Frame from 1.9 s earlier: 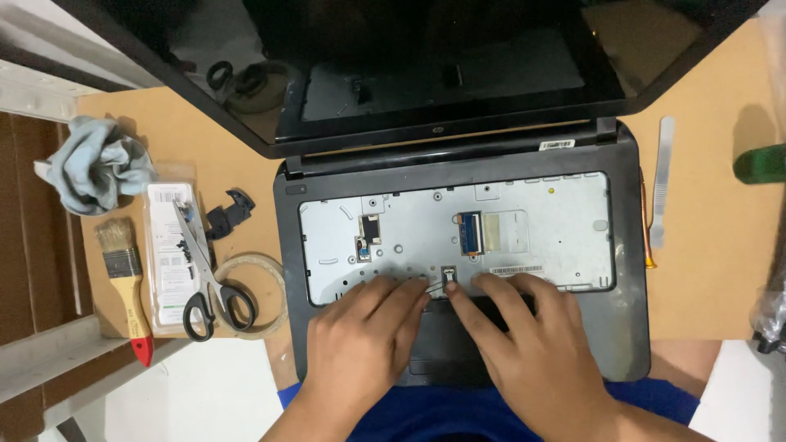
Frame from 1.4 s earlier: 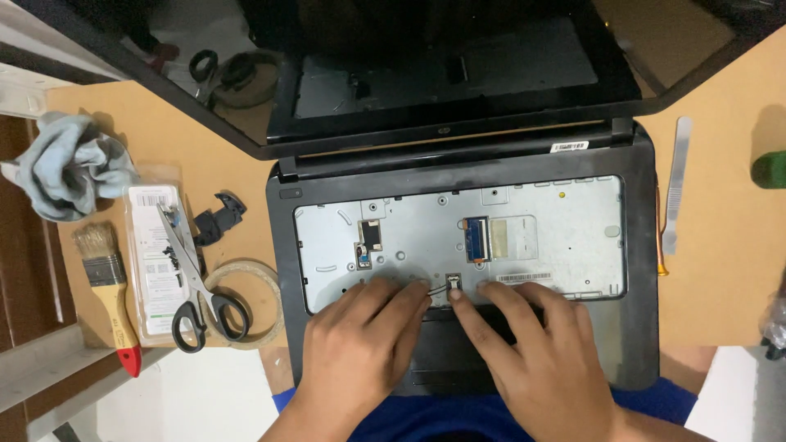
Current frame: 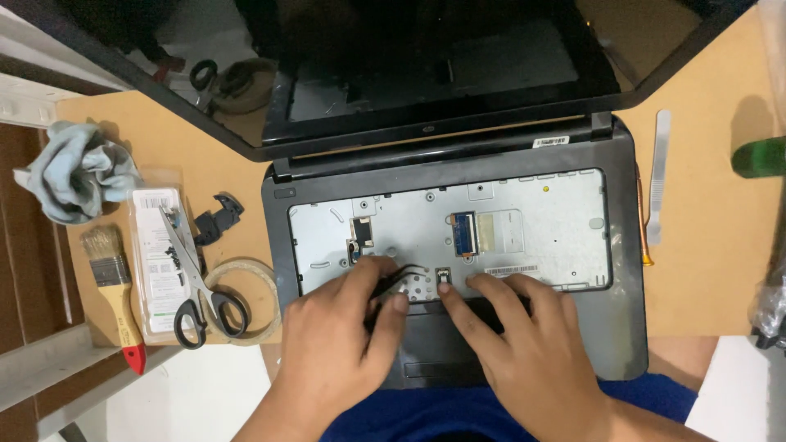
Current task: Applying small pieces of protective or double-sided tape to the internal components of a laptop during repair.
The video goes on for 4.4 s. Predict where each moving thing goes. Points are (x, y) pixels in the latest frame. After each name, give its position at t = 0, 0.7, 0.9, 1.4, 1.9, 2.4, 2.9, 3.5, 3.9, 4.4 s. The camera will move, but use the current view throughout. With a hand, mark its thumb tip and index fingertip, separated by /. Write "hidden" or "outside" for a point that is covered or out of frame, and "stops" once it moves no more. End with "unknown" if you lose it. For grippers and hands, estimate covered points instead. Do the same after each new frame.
black curved tweezers: (386, 285) (422, 297) (420, 296) (421, 295) (338, 331) (309, 396) (326, 314) (343, 323) stops
black-handled scissors: (198, 285) (198, 285) (198, 285) (198, 285) (198, 285) (198, 285) (198, 285) (198, 285) (195, 283) (173, 273)
roll of thin tape: (242, 301) (242, 301) (242, 301) (242, 301) (242, 301) (242, 301) (242, 301) (242, 301) (242, 301) (221, 303)
flat white plastic case with screws on it: (163, 262) (163, 262) (163, 262) (163, 262) (163, 262) (163, 262) (163, 262) (163, 262) (156, 254) (155, 248)
left hand: (396, 300)/(392, 269) (413, 308)/(425, 281) (408, 307)/(421, 281) (410, 305)/(423, 277) (337, 346)/(342, 320) (301, 427)/(304, 403) (300, 360)/(295, 331) (193, 345)/(179, 322) (229, 315)/(164, 311) (187, 315)/(158, 296)
right hand: (473, 317)/(444, 289) (476, 317)/(448, 295) (478, 316)/(445, 291) (475, 314)/(446, 292) (472, 315)/(457, 284) (467, 320)/(440, 306) outside/(450, 415) (474, 432)/(456, 411) (311, 426)/(296, 408) (233, 347)/(249, 339)

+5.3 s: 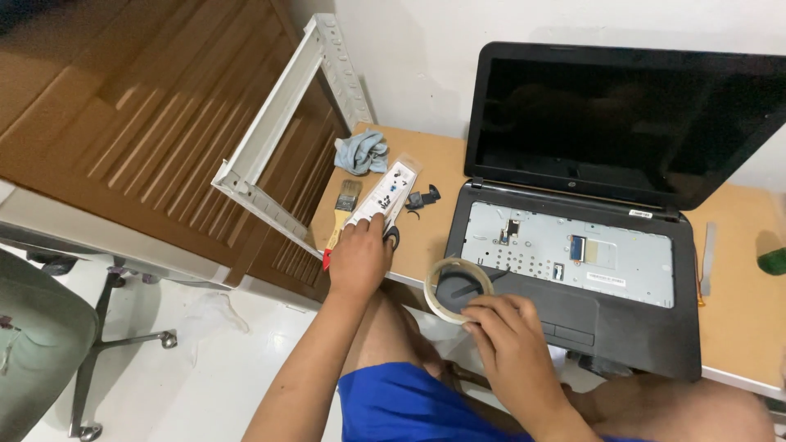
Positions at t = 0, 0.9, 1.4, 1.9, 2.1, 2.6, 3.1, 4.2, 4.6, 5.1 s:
black-handled scissors: (389, 223) (392, 219) (386, 222) (373, 236) (359, 252) (395, 254) (414, 242) (407, 240) stops
roll of thin tape: (458, 291) (485, 264) (417, 145) (462, 155) (453, 154) (425, 148) (445, 165) stops
flat white plastic case with screws on it: (384, 199) (385, 197) (381, 201) (384, 207) (383, 206) (377, 202) (365, 214) stops
left hand: (385, 242)/(377, 228) (391, 237)/(376, 229) (387, 241)/(377, 232) (369, 270)/(360, 249) (360, 278)/(349, 256) (387, 281)/(376, 254) (394, 251)/(389, 234) (370, 262)/(362, 242) (436, 255)/(437, 247) (517, 346)/(522, 348)
right hand: (466, 328)/(462, 315) (482, 290)/(483, 286) (405, 166)/(408, 165) (410, 166)/(416, 162) (413, 166)/(419, 160) (422, 166)/(418, 160) (382, 192)/(386, 191) (369, 190)/(375, 185) (464, 230)/(464, 234) (529, 347)/(528, 354)

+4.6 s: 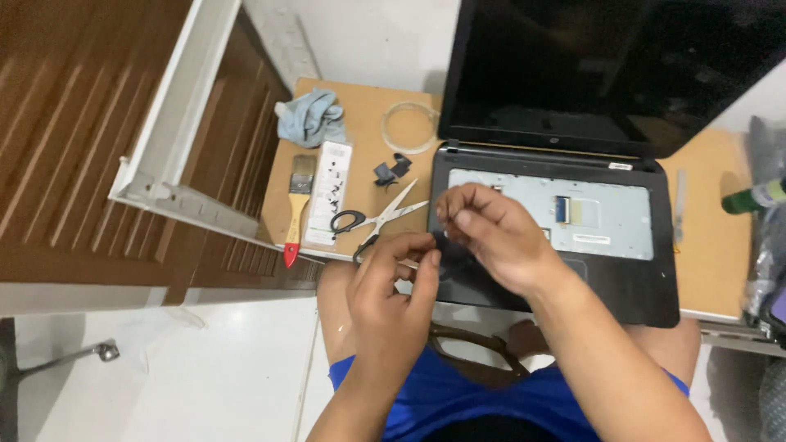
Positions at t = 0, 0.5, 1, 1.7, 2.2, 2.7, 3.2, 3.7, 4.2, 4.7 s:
tiny blue piece of tape: hidden hidden hidden (554, 228) (551, 238) (550, 236) (558, 238) (569, 254) (565, 246) (559, 240)
left hand: (429, 253)/(428, 244) (521, 337)/(527, 339) (573, 313)/(571, 310) (538, 258)/(537, 257) (545, 243)/(536, 233) (545, 237)/(523, 227) (553, 239)/(536, 232) (557, 256)/(541, 248) (558, 254)/(559, 247) (553, 250)/(552, 252)
right hand: (454, 216)/(453, 219) (530, 332)/(530, 340) (569, 316)/(567, 324) (561, 240)/(556, 223) (563, 244)/(556, 238) (559, 243)/(555, 238) (571, 237)/(566, 229) (578, 258)/(575, 252) (574, 252)/(573, 253) (566, 243)/(569, 244)

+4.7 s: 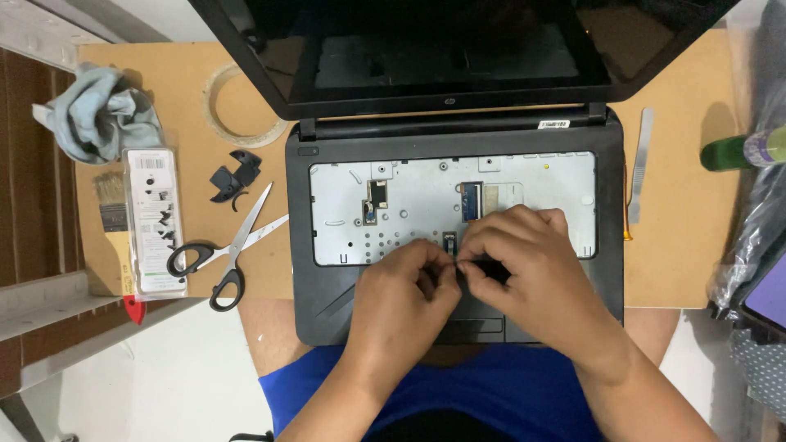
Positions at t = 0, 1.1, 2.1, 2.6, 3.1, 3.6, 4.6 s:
tiny blue piece of tape: (456, 260) (452, 246) (455, 247) (455, 250) (452, 244) (450, 245) (447, 252)
left hand: (449, 275)/(448, 277) (442, 253)/(451, 266) (446, 253)/(449, 264) (447, 254)/(449, 265) (442, 252)/(449, 260) (370, 317)/(377, 302) (333, 398)/(343, 384)
right hand: (462, 267)/(467, 268) (466, 247)/(457, 243) (471, 244)/(458, 242) (469, 250)/(458, 245) (464, 244)/(462, 243) (459, 246)/(459, 251) (449, 255)/(451, 258)

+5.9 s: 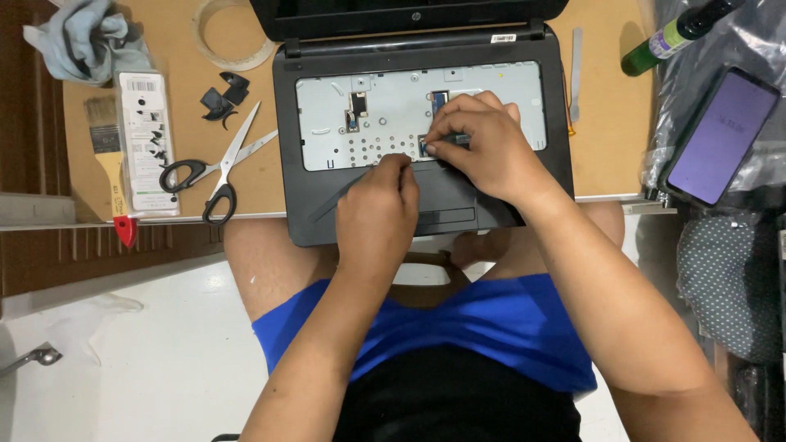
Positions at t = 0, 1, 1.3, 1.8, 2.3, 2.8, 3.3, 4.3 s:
left hand: (403, 171)/(404, 165) (415, 149)/(413, 149) (408, 144)/(400, 149) (411, 134)/(405, 141) (413, 132)/(404, 139) (421, 133)/(404, 138) (412, 143)/(408, 145) (412, 137)/(406, 141)

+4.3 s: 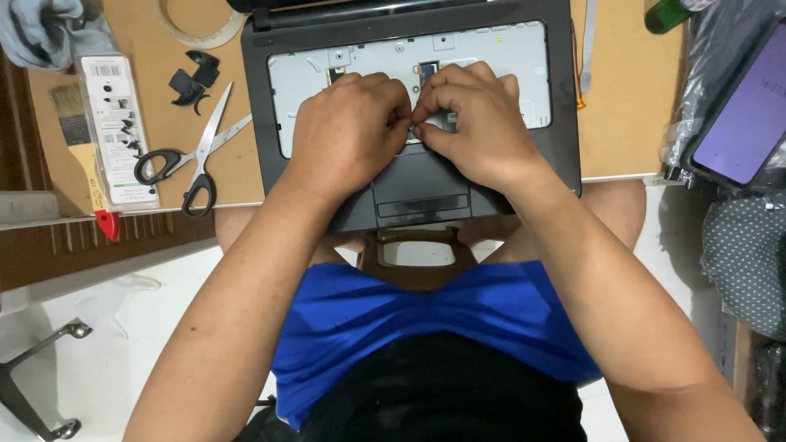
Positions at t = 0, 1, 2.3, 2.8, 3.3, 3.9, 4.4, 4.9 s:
roll of thin tape: (200, 14) (200, 14) (200, 14) (200, 14) (200, 14) (200, 14) outside (123, 91)
tiny blue piece of tape: hidden hidden (409, 120) (436, 119) (321, 210) stops
left hand: (400, 118)/(394, 122) (403, 121)/(398, 119) (301, 222)/(305, 222) (330, 277)/(333, 270) (325, 283)/(328, 277) (246, 233)/(249, 223) (222, 34)/(212, 22) (150, 166)/(152, 142)
right hand: (419, 130)/(415, 126) (415, 128)/(416, 124) (423, 122)/(413, 123) (458, 116)/(445, 115) (336, 199)/(336, 199) (394, 150)/(368, 151) (466, 279)/(450, 274) (443, 276)/(428, 253)

